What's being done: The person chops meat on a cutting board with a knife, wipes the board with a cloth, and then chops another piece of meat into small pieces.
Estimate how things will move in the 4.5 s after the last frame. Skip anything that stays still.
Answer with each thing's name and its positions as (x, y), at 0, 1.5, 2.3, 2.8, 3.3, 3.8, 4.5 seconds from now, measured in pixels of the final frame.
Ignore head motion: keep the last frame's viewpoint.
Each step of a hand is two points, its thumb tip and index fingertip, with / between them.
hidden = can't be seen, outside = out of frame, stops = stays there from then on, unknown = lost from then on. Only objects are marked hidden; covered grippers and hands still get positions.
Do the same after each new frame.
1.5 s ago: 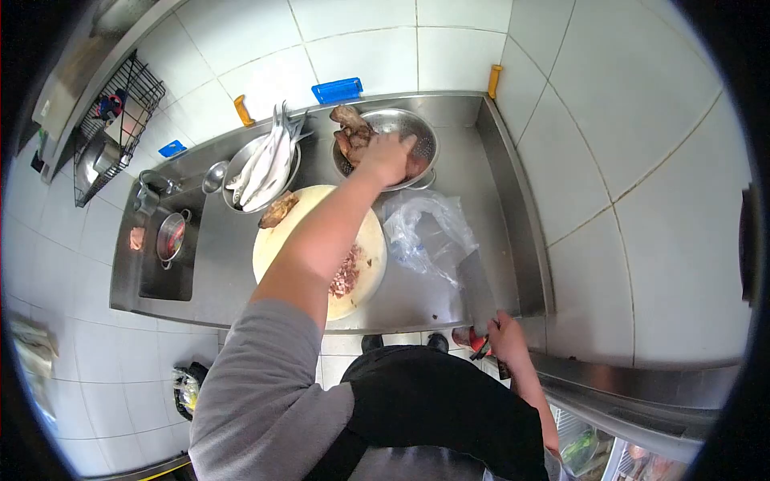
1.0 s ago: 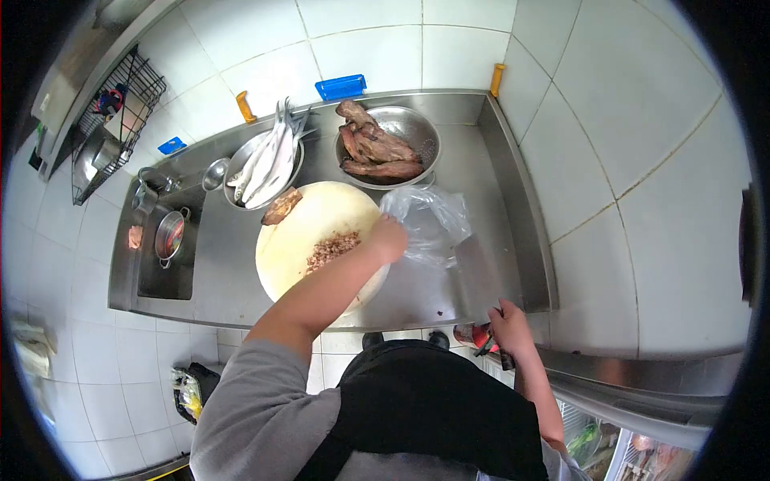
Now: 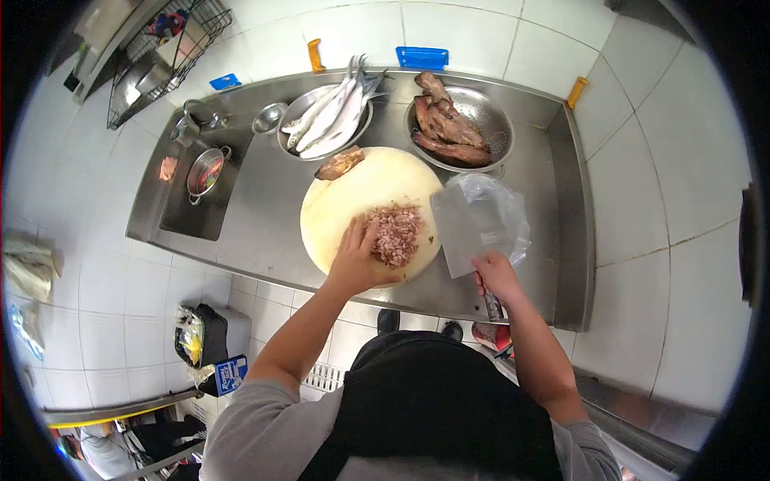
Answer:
steel cleaver: (458, 234) (494, 261) (498, 270) (401, 252) (430, 267) (558, 266) (414, 240)
pile of diced meat: (395, 233) (495, 225) (487, 218) stops
left hand: (393, 278)/(373, 216) (496, 228)/(495, 216) (392, 182)/(395, 186) (381, 255)/(354, 221) (420, 225)/(416, 204) (483, 193)/(485, 186) (341, 173)/(338, 154)
right hand: (473, 258)/(474, 267) (473, 274)/(476, 280) (512, 305)/(512, 310) (414, 280)/(420, 284) (419, 288)/(420, 291) (546, 299)/(546, 305) (441, 272)/(450, 269)

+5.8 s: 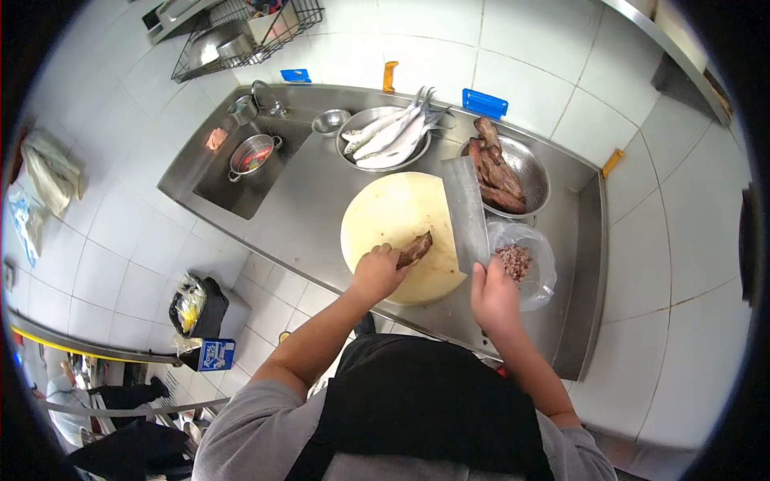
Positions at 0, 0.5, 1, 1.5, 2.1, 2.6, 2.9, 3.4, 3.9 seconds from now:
steel cleaver: (466, 216) (462, 233) (456, 229) (412, 222) (413, 223) (414, 224) (414, 224) (439, 224) (470, 276)
short chunk of cured meat: (411, 251) (398, 256) (397, 258) (397, 258) (397, 258) (397, 258) (397, 258) (397, 258) (404, 245)
small meat scrap: hidden (426, 238) (408, 225) (251, 377) hidden hidden hidden hidden hidden
left hand: (405, 269)/(394, 258) (395, 266)/(390, 250) (405, 237)/(406, 230) (259, 370)/(264, 374) unknown
right hand: (475, 267)/(484, 264) (479, 269)/(486, 269) (472, 267)/(473, 251) (383, 234)/(373, 213) (288, 284)/(280, 264) (340, 298)/(342, 275) (386, 270)/(389, 246) (461, 262)/(469, 256) (482, 318)/(488, 315)

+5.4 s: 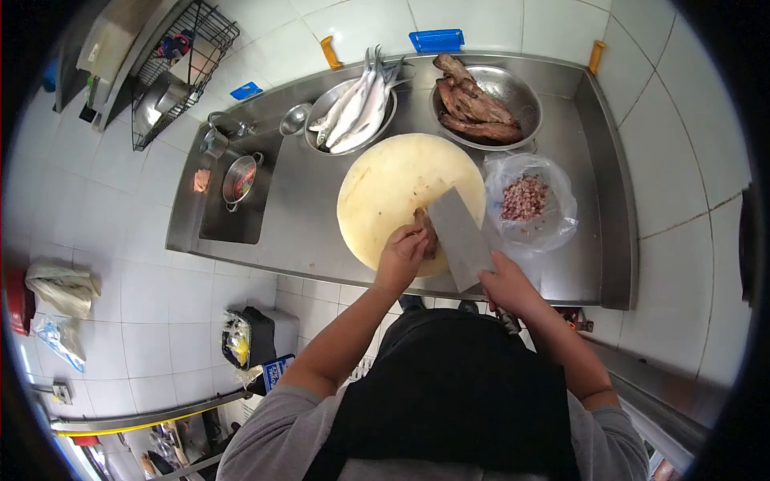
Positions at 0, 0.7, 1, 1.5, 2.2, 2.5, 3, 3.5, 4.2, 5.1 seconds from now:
steel cleaver: (460, 238) (451, 239) (450, 239) (444, 218) (442, 224) (449, 238) (439, 220) (451, 195) (416, 164) (439, 166)
left hand: (425, 242)/(425, 234) (422, 242)/(421, 233) (423, 240)/(420, 232) (413, 237)/(411, 232) (421, 241)/(420, 229) (421, 241)/(419, 229) (419, 237)/(419, 226) (419, 238)/(417, 231) (326, 376)/(322, 376) (240, 277)/(241, 277)
right hand: (481, 274)/(481, 268) (463, 273)/(471, 272) (460, 276)/(470, 276) (452, 249)/(463, 244) (452, 254)/(463, 246) (455, 270)/(470, 262) (442, 256)/(458, 250) (452, 238)/(463, 231) (410, 189)/(397, 170) (306, 226)/(302, 215)

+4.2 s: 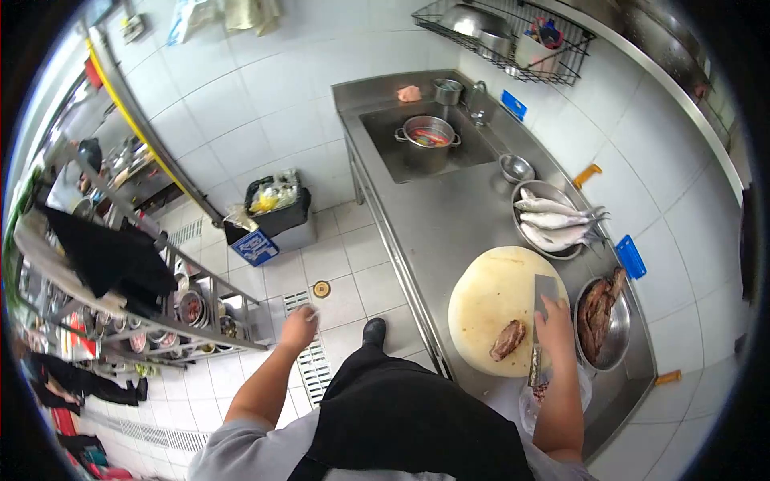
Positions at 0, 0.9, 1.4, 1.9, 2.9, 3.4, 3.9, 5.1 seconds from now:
pink-orange cloth: (409, 94) (409, 94) (409, 97) (421, 89) (478, 173) (462, 180) (462, 168) (455, 229)
left hand: (315, 317)/(311, 312) (357, 181)/(355, 182) (403, 97)/(393, 102) (416, 77)/(418, 80) (473, 158)/(480, 157) (457, 162)/(457, 157) (423, 159)/(429, 159) (495, 242)/(500, 236)
right hand: (538, 316)/(545, 297) (455, 235)/(459, 225) (449, 238)/(457, 236) (442, 230)/(449, 232) (510, 140)/(511, 148) (494, 169)/(510, 178) (474, 209)/(478, 208) (499, 343)/(501, 345)

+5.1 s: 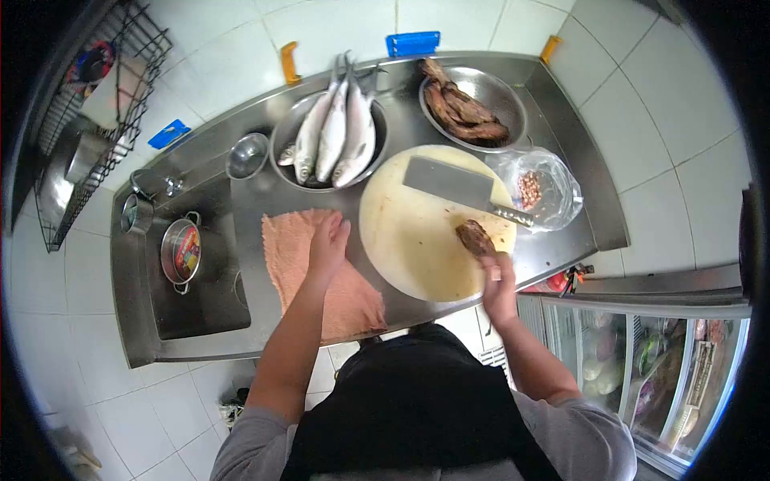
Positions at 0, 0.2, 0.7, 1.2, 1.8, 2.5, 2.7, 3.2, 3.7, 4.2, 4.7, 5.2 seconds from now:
round cutting board: (436, 222) (439, 222) (450, 239) (425, 262) (333, 273) (351, 266) (395, 256) (454, 234) (450, 227) (446, 227) (445, 227) (449, 242)
pink-orange cloth: (320, 274) (320, 274) (320, 274) (320, 274) (320, 274) (275, 231) (311, 225) (378, 253) (391, 286) stops
left hand: (346, 227)/(336, 214) (372, 192)/(370, 191) (374, 213)/(387, 212) (345, 227)/(365, 225) (245, 251)/(271, 244) (285, 275)/(286, 263) (327, 265)/(323, 253) (396, 236)/(384, 221) (387, 226)/(378, 216) (362, 251)/(365, 249) (373, 267)/(359, 266) (370, 229)/(381, 228)
right hand: (482, 263)/(485, 261) (525, 257)/(519, 250) (529, 245)/(513, 240) (508, 272)/(488, 265) (425, 265)/(405, 260) (428, 250)/(423, 242) (474, 242)/(467, 238) (530, 224)/(521, 225) (520, 213)/(509, 214) (527, 228)/(514, 231) (530, 218)/(509, 217) (527, 240)/(503, 238)

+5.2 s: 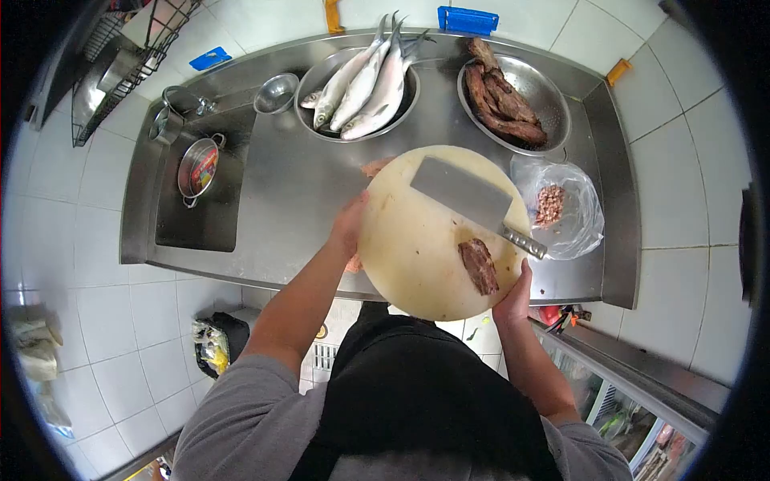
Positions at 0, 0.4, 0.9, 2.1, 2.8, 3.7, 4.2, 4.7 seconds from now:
steel cleaver: (463, 194) (463, 194) (463, 194) (463, 194) (473, 197) (501, 275) (483, 261) (474, 261)
round cutting board: (444, 232) (441, 248) (442, 245) (433, 218) stops
short chunk of cured meat: (478, 266) (478, 266) (478, 266) (478, 266) (459, 251) (469, 260) (460, 255) (455, 257)
pink-orange cloth: (357, 260) (357, 260) (337, 264) (369, 287) stops
left hand: (366, 193)/(380, 196) (364, 203)/(375, 207) (369, 309)/(369, 295) (385, 338)/(383, 336) (461, 279)/(472, 250) (461, 265)/(464, 251) (458, 265)/(459, 252) (456, 264)/(456, 251)
right hand: (525, 260)/(502, 248) (496, 313)/(482, 304) (505, 304)/(481, 295) (495, 276)/(485, 286) (506, 245)/(498, 212) (510, 306)/(516, 305) (492, 295)/(502, 286) (484, 297)/(499, 287)

